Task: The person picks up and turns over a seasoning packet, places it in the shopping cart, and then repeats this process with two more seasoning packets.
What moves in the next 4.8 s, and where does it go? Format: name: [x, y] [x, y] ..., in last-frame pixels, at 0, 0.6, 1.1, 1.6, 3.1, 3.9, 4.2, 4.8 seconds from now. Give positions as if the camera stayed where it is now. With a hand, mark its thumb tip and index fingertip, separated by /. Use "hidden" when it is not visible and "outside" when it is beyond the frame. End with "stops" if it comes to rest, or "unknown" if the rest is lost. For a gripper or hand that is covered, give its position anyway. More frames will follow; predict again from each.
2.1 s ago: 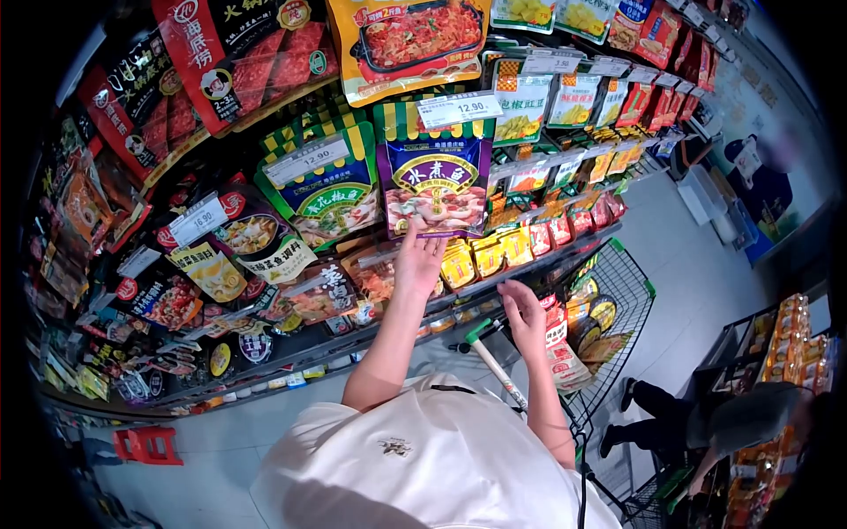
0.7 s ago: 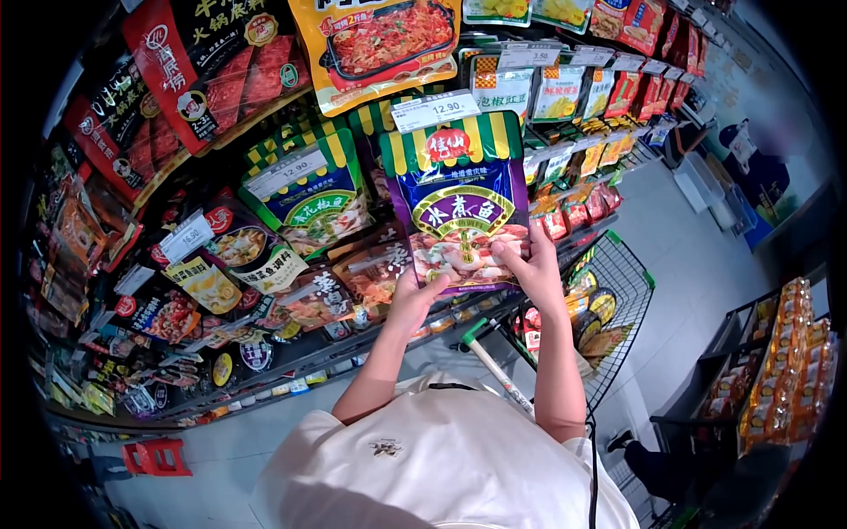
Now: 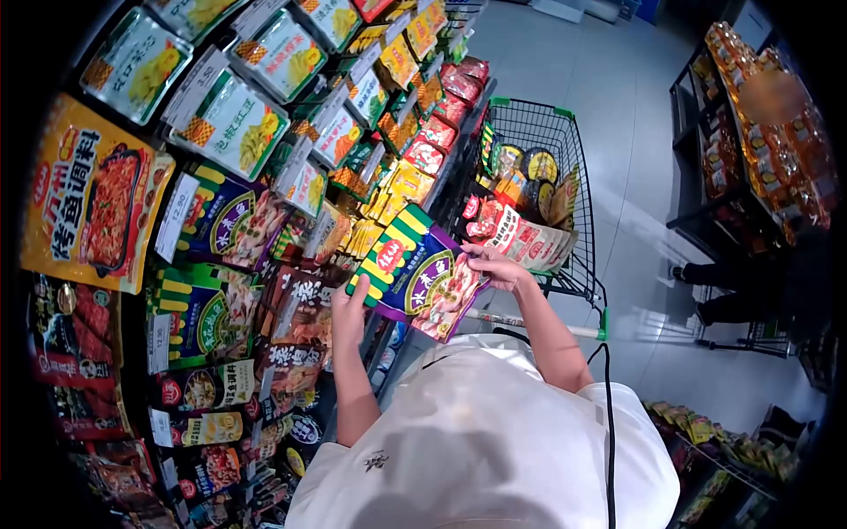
purple fish seasoning packet: [420, 272] [506, 158] [507, 120] [496, 150] hidden hidden hidden hidden
wire shopping cart with green trim: [523, 212] [523, 212] [539, 200] [541, 188] [480, 225] stops
left hand: [362, 275]/[373, 275] [489, 150]/[489, 158] [503, 121]/[503, 124] [484, 162]/[486, 166] [364, 347]/[360, 339] [350, 401]/[346, 394] stops
right hand: [468, 261]/[456, 252] [560, 276]/[560, 271] [567, 277]/[570, 269] [567, 277]/[569, 267] [432, 306]/[430, 305] [204, 314]/[206, 269] [208, 315]/[208, 274] [212, 330]/[209, 302]

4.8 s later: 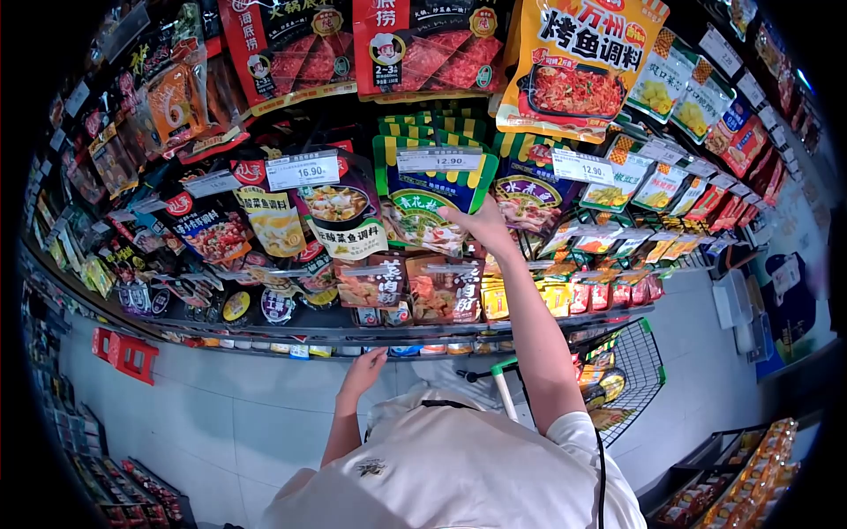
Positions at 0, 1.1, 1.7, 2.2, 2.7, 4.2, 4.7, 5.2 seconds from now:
green fish seasoning packet: [431, 196] [438, 213] [439, 236] [437, 245] [434, 257] [606, 349] [604, 370] [647, 363]
left hand: [386, 357]/[386, 350] [394, 358]/[394, 350] [372, 324]/[383, 317] [393, 314]/[390, 276] [394, 326]/[390, 285] [575, 301]/[585, 282] [598, 302]/[603, 309] [629, 318]/[628, 311]
right hand: [441, 210]/[452, 192] [458, 214]/[463, 208] [462, 218]/[464, 208] [464, 227]/[463, 216] [460, 249]/[457, 237] [563, 396]/[560, 361] [580, 394]/[603, 387] [597, 406]/[598, 397]

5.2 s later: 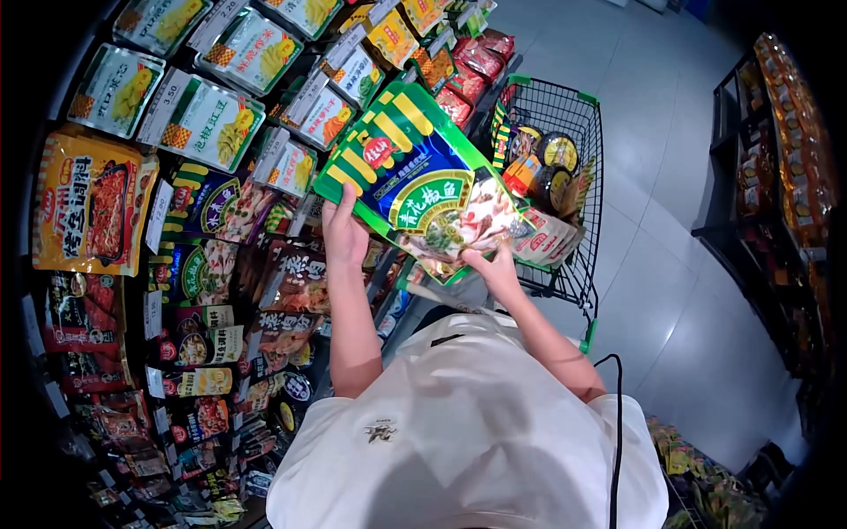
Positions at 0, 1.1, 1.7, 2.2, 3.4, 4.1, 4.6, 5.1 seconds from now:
green fish seasoning packet: [421, 185] [526, 102] [528, 107] [525, 112] [509, 129] stops
wire shopping cart with green trim: [540, 198] [534, 190] [543, 177] [542, 179] [532, 199] [526, 214] [506, 243] [482, 280]
left hand: [345, 181]/[353, 166] [508, 96]/[508, 98] [516, 103]/[514, 103] [512, 113]/[506, 116] [420, 249]/[418, 251] [417, 266]/[416, 276] [407, 299]/[404, 300] [391, 331]/[389, 334]
right hand: [461, 254]/[466, 234] [551, 264]/[557, 255] [554, 259]/[562, 249] [554, 263]/[560, 253] [542, 266]/[545, 268] [537, 282]/[541, 283] [525, 310]/[534, 305] [502, 346]/[511, 341]

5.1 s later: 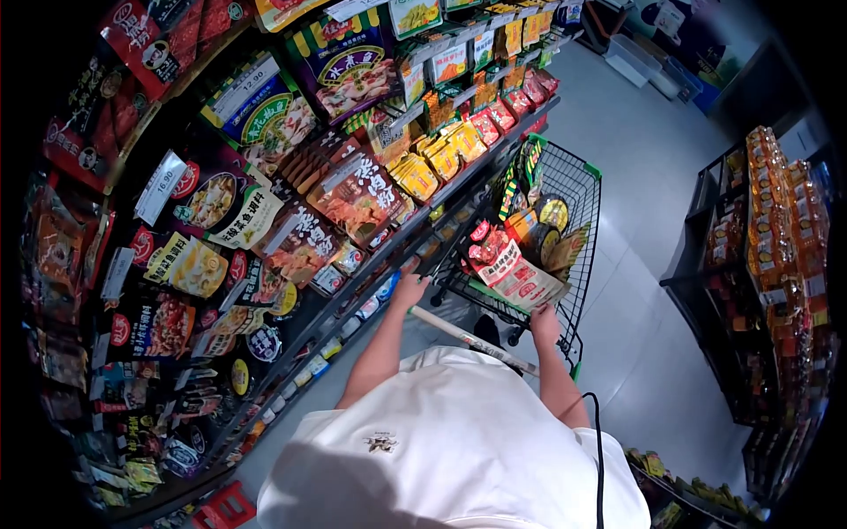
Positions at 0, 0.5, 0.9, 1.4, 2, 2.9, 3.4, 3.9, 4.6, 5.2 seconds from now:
wire shopping cart with green trim: [523, 249] [508, 274] [501, 285] [499, 295] [497, 302] [493, 289] [496, 278] [505, 262] [514, 250] [504, 254]
left hand: [429, 278]/[421, 284] [409, 302]/[403, 306] [402, 320]/[395, 323] [396, 329]/[389, 335] [395, 337]/[390, 340] [397, 336]/[393, 341] [399, 324]/[395, 331] [410, 312]/[407, 319] [418, 300]/[414, 305] [402, 308]/[406, 299]
right hand: [537, 310]/[543, 308] [521, 335]/[526, 335] [513, 349]/[521, 348] [510, 360]/[516, 356] [508, 364]/[515, 362] [511, 353]/[518, 349] [515, 342]/[522, 339] [522, 330]/[530, 326] [528, 318]/[536, 315] [524, 318]/[530, 318]

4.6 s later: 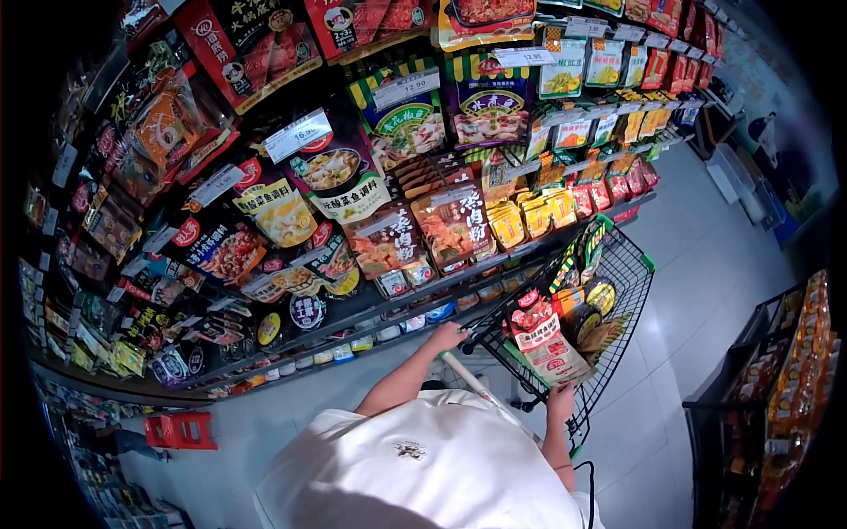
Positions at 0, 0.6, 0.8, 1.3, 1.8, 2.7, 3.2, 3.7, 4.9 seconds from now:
wire shopping cart with green trim: [569, 321] [559, 322] [557, 321] [548, 322] [545, 323] [545, 320] [544, 315] [545, 318] [550, 319]
left hand: [469, 333]/[463, 336] [452, 334]/[459, 328] [451, 333]/[458, 327] [444, 332]/[451, 324] stops
right hand: [556, 386]/[564, 387] [553, 386]/[558, 387] [549, 387]/[555, 387] [543, 385]/[548, 386] stops

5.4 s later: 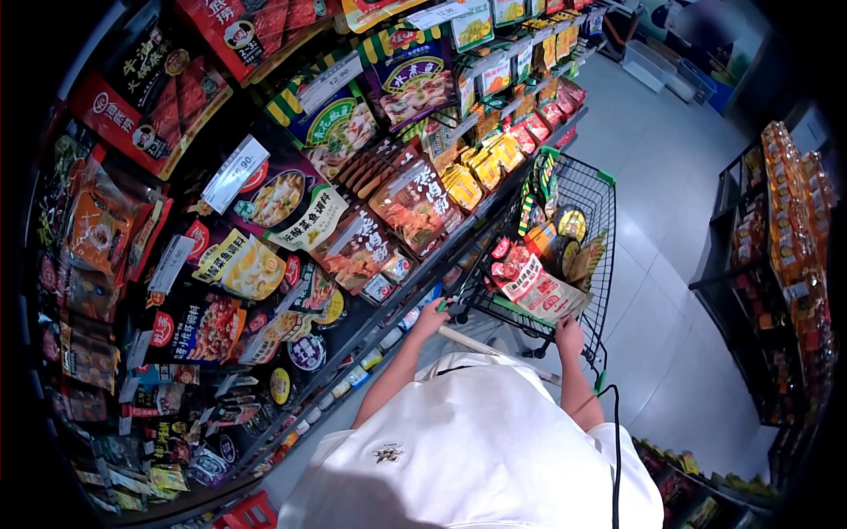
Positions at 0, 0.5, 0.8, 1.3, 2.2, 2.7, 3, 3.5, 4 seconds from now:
left hand: [449, 315]/[451, 300] [449, 317]/[451, 300] [449, 317]/[450, 300] [449, 316]/[451, 300] [449, 316]/[450, 301] [448, 317]/[450, 301] [450, 315]/[452, 299] [455, 315]/[456, 299] [465, 308]/[465, 293]

